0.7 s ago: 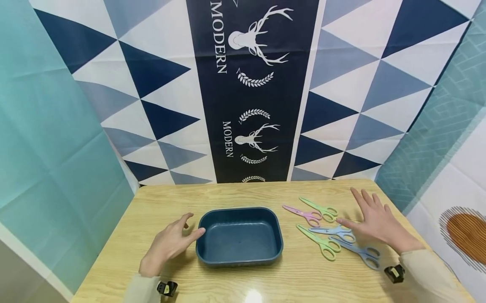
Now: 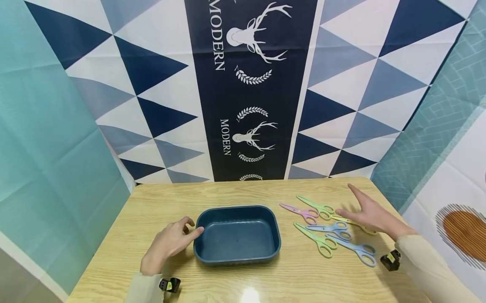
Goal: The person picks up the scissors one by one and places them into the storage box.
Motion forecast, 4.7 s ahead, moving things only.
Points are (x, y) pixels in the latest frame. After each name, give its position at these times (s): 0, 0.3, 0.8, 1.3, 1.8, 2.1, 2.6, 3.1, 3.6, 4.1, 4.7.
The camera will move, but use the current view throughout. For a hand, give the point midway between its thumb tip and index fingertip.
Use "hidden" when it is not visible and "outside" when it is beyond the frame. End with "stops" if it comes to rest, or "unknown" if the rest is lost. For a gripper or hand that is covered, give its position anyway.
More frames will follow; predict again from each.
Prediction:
right hand: (351, 196) (351, 196) (347, 196) (341, 199) (337, 202) (335, 205) (331, 208) stops

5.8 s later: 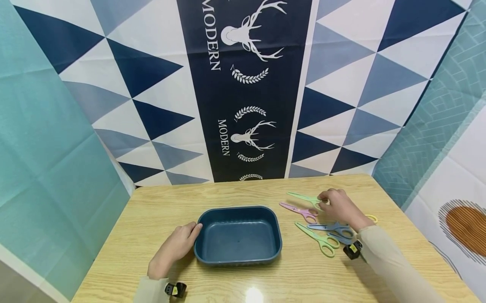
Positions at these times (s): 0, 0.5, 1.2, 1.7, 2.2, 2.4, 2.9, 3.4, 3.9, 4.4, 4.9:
light green scissors: (311, 199) (304, 198) (293, 197) (287, 197) (279, 197) (276, 198) (268, 199) (259, 201) (254, 205) (248, 210) (243, 213)
right hand: (326, 201) (319, 200) (309, 198) (303, 199) (295, 199) (292, 200) (285, 201) (277, 202) (271, 205) (265, 208) (259, 210)

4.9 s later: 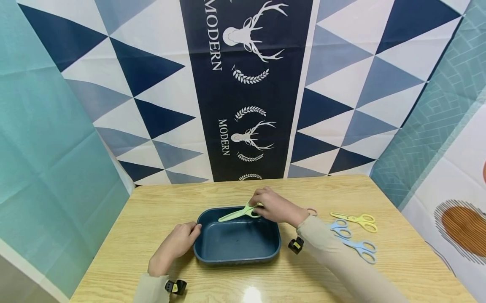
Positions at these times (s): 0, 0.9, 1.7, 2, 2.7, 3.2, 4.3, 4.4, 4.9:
light green scissors: (243, 212) (233, 217) (228, 225) (228, 228) (225, 234) (226, 238) stops
right hand: (258, 209) (248, 213) (243, 219) (241, 221) (238, 225) (236, 232) stops

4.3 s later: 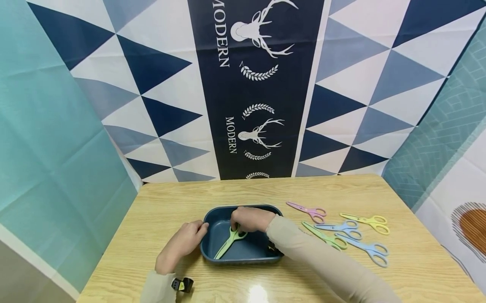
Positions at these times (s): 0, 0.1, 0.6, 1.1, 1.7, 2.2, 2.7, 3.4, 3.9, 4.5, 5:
right hand: (243, 234) (243, 234) (243, 233) (239, 227) (239, 214) (248, 205) (269, 194) (296, 193) (307, 199) (320, 205) (329, 206)

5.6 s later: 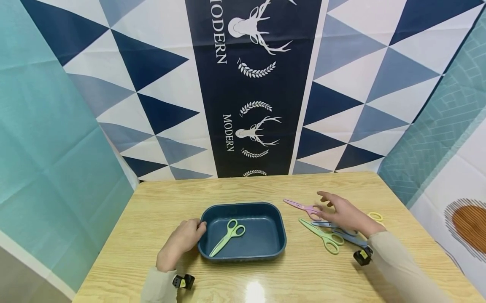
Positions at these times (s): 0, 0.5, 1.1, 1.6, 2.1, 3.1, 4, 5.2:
pink scissors: (305, 208) (305, 208) (305, 208) (305, 207) (305, 208) (303, 204) (299, 192) (273, 193)
right hand: (324, 202) (322, 204) (320, 210) (319, 211) (319, 212) (320, 206) (316, 193) (291, 193)

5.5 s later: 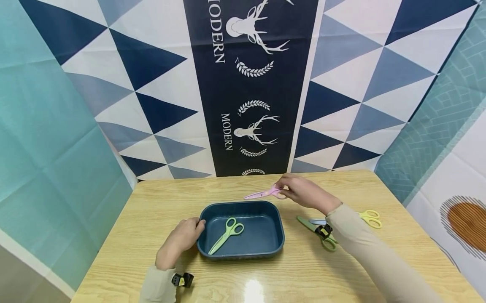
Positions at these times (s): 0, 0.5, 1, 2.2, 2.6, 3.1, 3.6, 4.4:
pink scissors: (268, 193) (262, 195) (257, 198) (238, 206) (235, 209) (229, 217) (228, 222) (230, 233)
right hand: (286, 192) (280, 194) (274, 196) (255, 202) (251, 205) (246, 211) (242, 214) (243, 224)

